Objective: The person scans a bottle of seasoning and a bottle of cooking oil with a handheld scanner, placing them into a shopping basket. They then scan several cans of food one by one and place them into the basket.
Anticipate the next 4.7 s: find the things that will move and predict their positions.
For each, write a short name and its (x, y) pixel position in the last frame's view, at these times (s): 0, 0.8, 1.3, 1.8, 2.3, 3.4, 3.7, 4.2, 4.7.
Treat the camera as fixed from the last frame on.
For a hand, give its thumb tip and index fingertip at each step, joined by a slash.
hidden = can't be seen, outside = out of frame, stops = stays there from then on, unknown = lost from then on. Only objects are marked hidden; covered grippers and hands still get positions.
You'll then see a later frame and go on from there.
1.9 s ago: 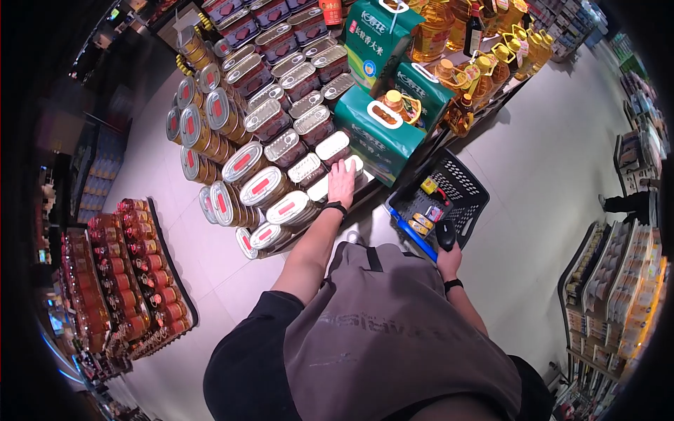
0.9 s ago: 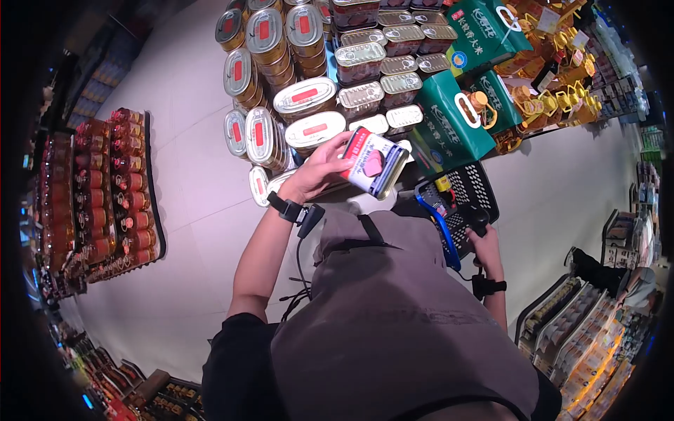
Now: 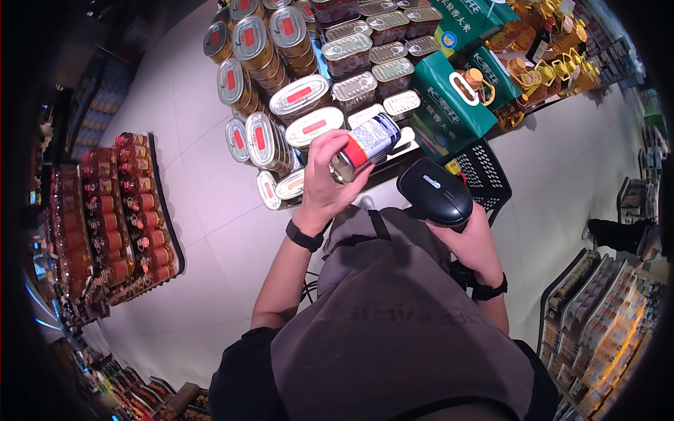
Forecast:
black handheld barcode scanner: (435, 194) (437, 200) (406, 187) (405, 187) (458, 164) (520, 197) (498, 213) (459, 208) (446, 213)
red, white and blue luncheon meat can: (365, 146) (357, 134) (356, 142) (351, 141) (385, 163) (486, 190) (488, 217) hidden hidden
left hand: (369, 166)/(347, 136) (335, 126)/(347, 118) (333, 135)/(351, 128) (335, 135)/(342, 128) (387, 176)/(368, 144) (424, 168)/(420, 157) (355, 205)/(348, 202) (345, 295)/(336, 287) (368, 311)/(351, 306)
right hand: (427, 226)/(429, 198) (428, 235)/(429, 203) (406, 226)/(411, 194) (409, 225)/(412, 191) (444, 182)/(449, 172) (500, 197)/(506, 197) (492, 219)/(504, 213) (462, 222)/(464, 213) (451, 220)/(452, 213)

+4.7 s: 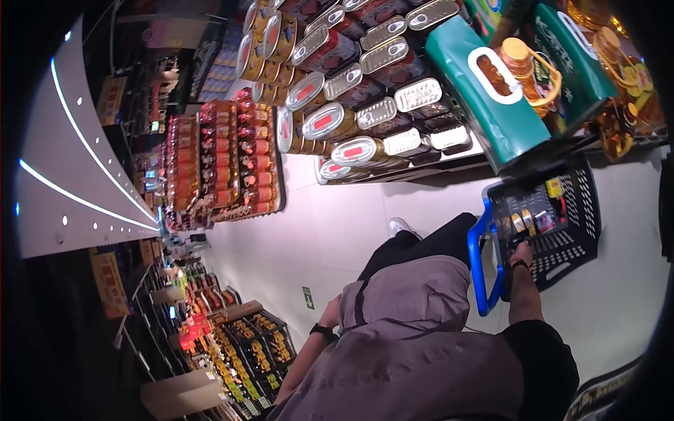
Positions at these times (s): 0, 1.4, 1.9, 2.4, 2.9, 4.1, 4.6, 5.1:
black handheld barcode scanner: (516, 242) (534, 260) (517, 299) (511, 285) (462, 231) (227, 205) (230, 203) (307, 204)
red, white and blue luncheon meat can: (378, 115) (378, 115) (378, 111) (380, 121) (321, 151) (251, 162) (245, 166) (295, 212)
left hand: (355, 307)/(349, 294) (360, 146)/(353, 116) (377, 129)/(375, 104) (373, 137)/(379, 114) (304, 148)/(316, 123) (261, 177)/(239, 183) (257, 180)/(231, 180) (301, 230)/(300, 174)
right hand: (518, 253)/(523, 246) (523, 269)/(528, 266) (496, 304)/(510, 303) (491, 288)/(506, 289) (439, 246)/(461, 239) (223, 234)/(231, 211) (227, 233)/(233, 209) (282, 234)/(307, 200)

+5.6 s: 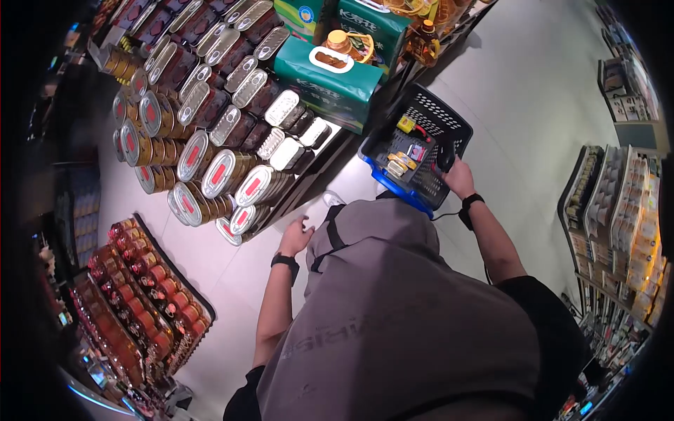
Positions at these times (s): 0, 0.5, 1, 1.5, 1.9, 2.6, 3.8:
black handheld barcode scanner: (447, 157) (408, 168) (406, 171) (402, 180) (405, 159) (444, 198) (290, 239)
oval can with yellow label: (220, 174) (220, 174) (220, 174) (220, 174) (220, 174) (221, 174) (244, 236)
left hand: (313, 227)/(306, 218) (332, 316)/(325, 315) (330, 320)/(327, 319) (333, 321)/(326, 321) (272, 244)/(253, 232) (223, 187)/(202, 167) (264, 240)/(213, 250)
right hand: (440, 169)/(449, 162) (412, 182)/(416, 171) (407, 180)/(413, 171) (405, 188)/(406, 189) (407, 168)/(405, 165) (436, 206)/(441, 209) (313, 273)/(293, 248)

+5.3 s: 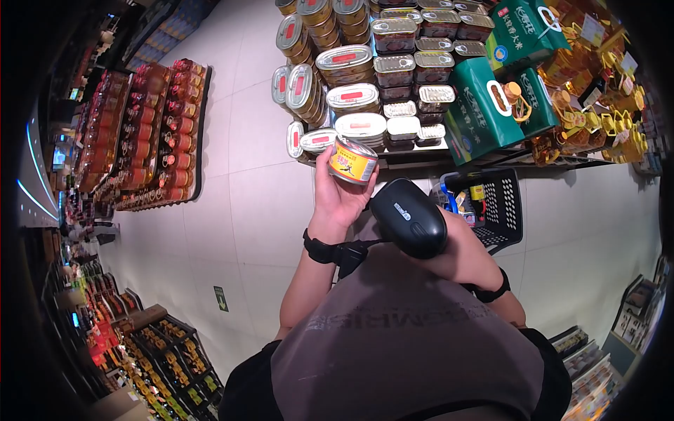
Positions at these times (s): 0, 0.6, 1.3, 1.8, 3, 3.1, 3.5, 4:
black handheld barcode scanner: (409, 217) (410, 221) (425, 183) (501, 185) (457, 220) stops
oval can with yellow label: (353, 161) (351, 164) (386, 173) (469, 180) hidden hidden hidden hidden
left hand: (327, 146)/(359, 146) (326, 149)/(359, 149) (395, 178)/(383, 171) (390, 173)/(394, 182) (343, 225)/(338, 228) (344, 224)/(339, 226) (347, 226)/(341, 228) (341, 238)/(336, 241)
right hand: (408, 258)/(401, 206) (409, 260)/(402, 212) (413, 209)/(427, 183) (483, 202)/(499, 189) (456, 230)/(462, 226) (455, 230)/(463, 226) (453, 231)/(461, 226) (450, 230)/(456, 226)

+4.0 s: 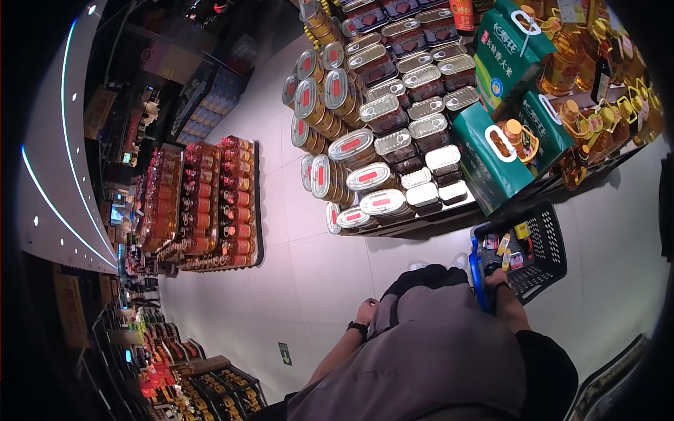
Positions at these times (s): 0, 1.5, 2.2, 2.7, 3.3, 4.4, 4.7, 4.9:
black handheld barcode scanner: (492, 269) (499, 281) (490, 319) (382, 210) (341, 169) (413, 135) (413, 148) (426, 145)
left hand: (380, 302)/(377, 304) (373, 285)/(369, 286) (366, 273)/(365, 273) (339, 287)/(339, 288) (350, 297)/(352, 298) (373, 126)/(351, 104) (381, 122)/(362, 102) (379, 119)/(364, 103)
right hand: (489, 280)/(495, 275) (491, 291)/(495, 290) (479, 324)/(485, 325) (375, 223)/(382, 224) (337, 182)/(345, 184) (418, 146)/(413, 145) (420, 158)/(413, 158) (433, 159)/(427, 153)

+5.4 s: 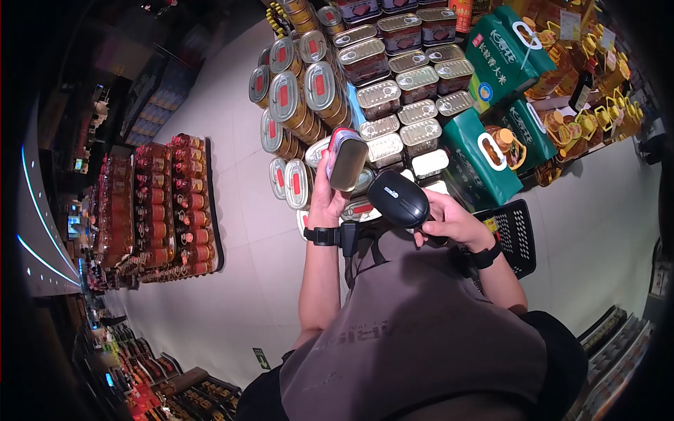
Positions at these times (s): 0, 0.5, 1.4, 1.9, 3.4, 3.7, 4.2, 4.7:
black handheld barcode scanner: (398, 199) (434, 171) (458, 155) (435, 157) (396, 209) (398, 214) (401, 212) (396, 211)
red, white and blue luncheon meat can: (347, 160) (344, 171) (385, 133) (373, 147) (367, 154) (366, 154) (363, 160) (360, 159)
left hand: (324, 154)/(342, 149) (318, 183)/(325, 160) (379, 164)/(389, 152) (376, 159)/(354, 142) (352, 155)/(366, 155) (351, 154)/(365, 155) (350, 161)/(363, 162) (347, 162)/(362, 162)
right hand: (423, 229)/(404, 204) (474, 183)/(433, 182) (478, 175)/(456, 165) (456, 181)/(436, 169) (417, 242)/(413, 214) (419, 247)/(416, 218) (420, 245)/(418, 218) (415, 245)/(412, 217)

